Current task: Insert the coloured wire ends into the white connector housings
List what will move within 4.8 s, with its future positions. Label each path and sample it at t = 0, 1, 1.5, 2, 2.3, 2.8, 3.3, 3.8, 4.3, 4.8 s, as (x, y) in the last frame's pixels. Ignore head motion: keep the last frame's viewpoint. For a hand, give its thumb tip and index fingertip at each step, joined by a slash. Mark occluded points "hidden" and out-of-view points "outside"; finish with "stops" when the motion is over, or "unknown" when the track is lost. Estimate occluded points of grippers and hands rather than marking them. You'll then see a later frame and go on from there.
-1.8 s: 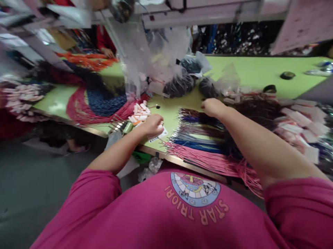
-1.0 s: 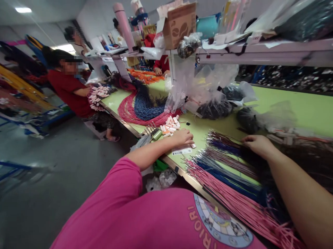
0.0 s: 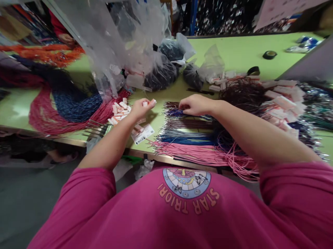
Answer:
white and orange connector housing: (153, 103) (179, 109) (180, 110) (181, 111) (182, 112) (182, 112) (182, 112) (178, 108) (171, 101) (171, 101)
white and orange connector housing: hidden (174, 108) (174, 110) (175, 112) (175, 112) (176, 112) (176, 112) (171, 107) (166, 103) (165, 104)
white and orange connector housing: hidden (171, 118) (171, 119) hidden hidden hidden hidden hidden (166, 113) (168, 115)
dark brown wire: hidden (184, 108) (186, 108) (185, 110) (185, 111) (185, 111) (186, 111) (185, 103) (181, 95) (181, 96)
left hand: (156, 103)/(151, 106) (184, 107)/(182, 103) (182, 110)/(182, 105) (184, 114)/(182, 109) (185, 115)/(183, 111) (185, 114)/(182, 110) (186, 114)/(183, 110) (179, 108)/(179, 103) (174, 103)/(172, 95) (173, 103)/(172, 97)
right hand: (185, 111)/(179, 110) (187, 109)/(183, 111) (188, 107)/(186, 111) (186, 109)/(184, 112) (186, 111)/(183, 114) (186, 109)/(183, 112) (186, 110)/(183, 113) (190, 104)/(186, 106) (192, 109)/(189, 112) (199, 106)/(195, 108)

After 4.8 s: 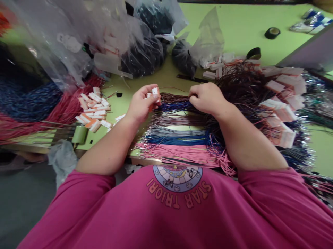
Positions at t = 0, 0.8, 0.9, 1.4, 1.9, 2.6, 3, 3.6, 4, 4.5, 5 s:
white and orange connector housing: (156, 93) (167, 105) (167, 106) (168, 108) (169, 107) (158, 96) (159, 97) (165, 105) (166, 105) stops
white and orange connector housing: (149, 96) (160, 105) (160, 106) (161, 107) (162, 107) (151, 97) (152, 97) (158, 104) (159, 104) stops
white and orange connector housing: (153, 111) (156, 119) (156, 119) hidden hidden hidden hidden (154, 117) (155, 118) (156, 118) hidden
dark blue wire: (187, 99) (175, 103) (175, 103) (174, 107) (174, 107) (172, 99) (171, 99) hidden hidden hidden hidden
light brown wire: hidden hidden hidden hidden hidden hidden (179, 116) (167, 130) (174, 105) stops
left hand: (159, 96)/(158, 87) (171, 110)/(169, 99) (171, 110)/(169, 100) (172, 114)/(171, 104) (172, 113)/(172, 104) (161, 100)/(160, 91) (161, 101)/(161, 91) (168, 109)/(167, 99) (169, 108)/(167, 99) (169, 110)/(168, 99) (169, 112)/(169, 101)
right hand: (190, 99)/(186, 100) (176, 103)/(172, 107) (176, 103)/(173, 107) (175, 106)/(174, 112) (174, 106)/(172, 111) (181, 106)/(177, 108) (183, 114)/(180, 114) (174, 132)/(170, 135) (179, 105)/(173, 108) stops

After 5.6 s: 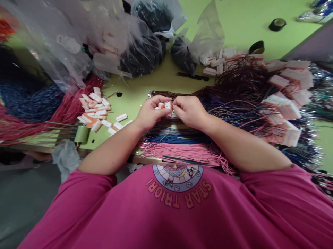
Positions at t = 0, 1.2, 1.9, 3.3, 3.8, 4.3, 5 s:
white and orange connector housing: (168, 106) (161, 100) (163, 103) (162, 100) (165, 102) (165, 102) (166, 104)
white and orange connector housing: (161, 106) (154, 100) (157, 101) (156, 99) (158, 101) (159, 101) (160, 103)
grey wire: hidden (168, 125) (173, 105) (176, 107) hidden hidden hidden
blue wire: hidden hidden hidden hidden hidden (177, 138) (186, 143)
left hand: (171, 112)/(170, 101) (164, 105)/(163, 95) (166, 107)/(165, 96) (165, 106)/(165, 96) (166, 107)/(167, 97) (167, 107)/(168, 97) (168, 109)/(169, 100)
right hand: (173, 105)/(171, 109) (173, 127)/(169, 128) (176, 106)/(175, 109) (182, 130)/(182, 133) (182, 139)/(181, 140) (181, 137)/(179, 140) (190, 147)/(189, 145)

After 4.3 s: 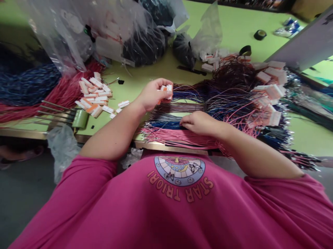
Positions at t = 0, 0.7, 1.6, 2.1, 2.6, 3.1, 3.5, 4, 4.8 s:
white and orange connector housing: (170, 90) (171, 92) (173, 94) (173, 95) (173, 96) (169, 90) (169, 89) (171, 92) (174, 96)
white and orange connector housing: (163, 89) (165, 90) (166, 92) (167, 94) (167, 94) (163, 89) (162, 87) (165, 90) (168, 95)
blue wire: (180, 124) (191, 123) (180, 99) (180, 100) (178, 100) (183, 98) (181, 93) hidden hidden
pink wire: hidden hidden hidden hidden hidden hidden (177, 137) (164, 115) (178, 101)
left hand: (171, 95)/(172, 86) (172, 96)/(173, 88) (175, 99)/(175, 89) (176, 102)/(176, 91) (176, 103)/(176, 94) (172, 96)/(172, 87) (170, 93)/(171, 85) (172, 95)/(173, 86) (178, 102)/(176, 93)
right hand: (184, 123)/(180, 127) (196, 126)/(194, 126) (183, 99)/(181, 103) (182, 101)/(181, 105) (180, 102)/(178, 109) (190, 108)/(187, 110) (181, 136)/(182, 140) (168, 114)/(165, 119) (179, 107)/(176, 109)

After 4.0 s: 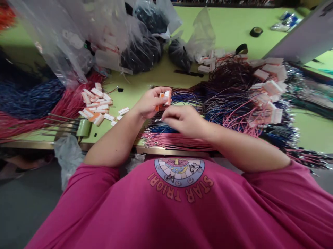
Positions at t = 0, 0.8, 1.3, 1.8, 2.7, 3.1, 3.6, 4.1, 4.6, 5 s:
white and orange connector housing: (168, 96) (171, 100) (236, 61) hidden hidden hidden hidden hidden hidden hidden
white and orange connector housing: (162, 95) (165, 100) (168, 104) (166, 102) (168, 98) (167, 100) (166, 99) (169, 100) (168, 101) (171, 103)
pink wire: (162, 120) (175, 105) (243, 99) hidden hidden hidden hidden hidden hidden hidden
dark brown wire: hidden hidden hidden hidden (177, 91) (184, 86) (187, 82) (175, 96) (175, 99) (175, 101)
left hand: (169, 100)/(170, 91) (175, 105)/(173, 97) (175, 109)/(175, 100) (172, 108)/(171, 100) (168, 99)/(172, 96) (171, 104)/(171, 94) (172, 102)/(168, 94) (175, 104)/(169, 95) (174, 106)/(169, 97) (176, 107)/(172, 100)
right hand: (165, 119)/(163, 124) (176, 111)/(174, 112) (235, 73)/(229, 77) unknown

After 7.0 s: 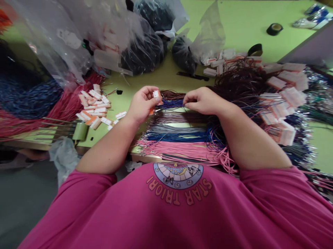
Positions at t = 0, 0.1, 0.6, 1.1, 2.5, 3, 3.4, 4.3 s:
white and orange connector housing: (157, 95) (156, 95) (167, 108) (167, 108) (157, 97) (158, 96) (159, 98) (164, 105)
white and orange connector housing: (151, 111) (151, 111) (156, 120) (156, 121) (152, 112) (151, 112) (152, 113) (154, 119)
dark blue wire: (182, 104) (191, 103) (173, 105) (175, 104) (173, 92) hidden hidden hidden
light brown wire: hidden hidden hidden hidden hidden (178, 114) (184, 114) (173, 110)
left hand: (161, 98)/(158, 91) (161, 99)/(158, 91) (173, 111)/(168, 101) (172, 112)/(168, 101) (164, 101)/(161, 94) (163, 99)/(158, 92) (164, 101)/(160, 93) (170, 108)/(166, 98)
right hand: (187, 106)/(184, 107) (193, 104)/(191, 107) (174, 109)/(167, 111) (178, 106)/(179, 110) (184, 99)/(180, 102) (182, 116)/(179, 117) (189, 114)/(182, 117) (176, 110)/(174, 112)

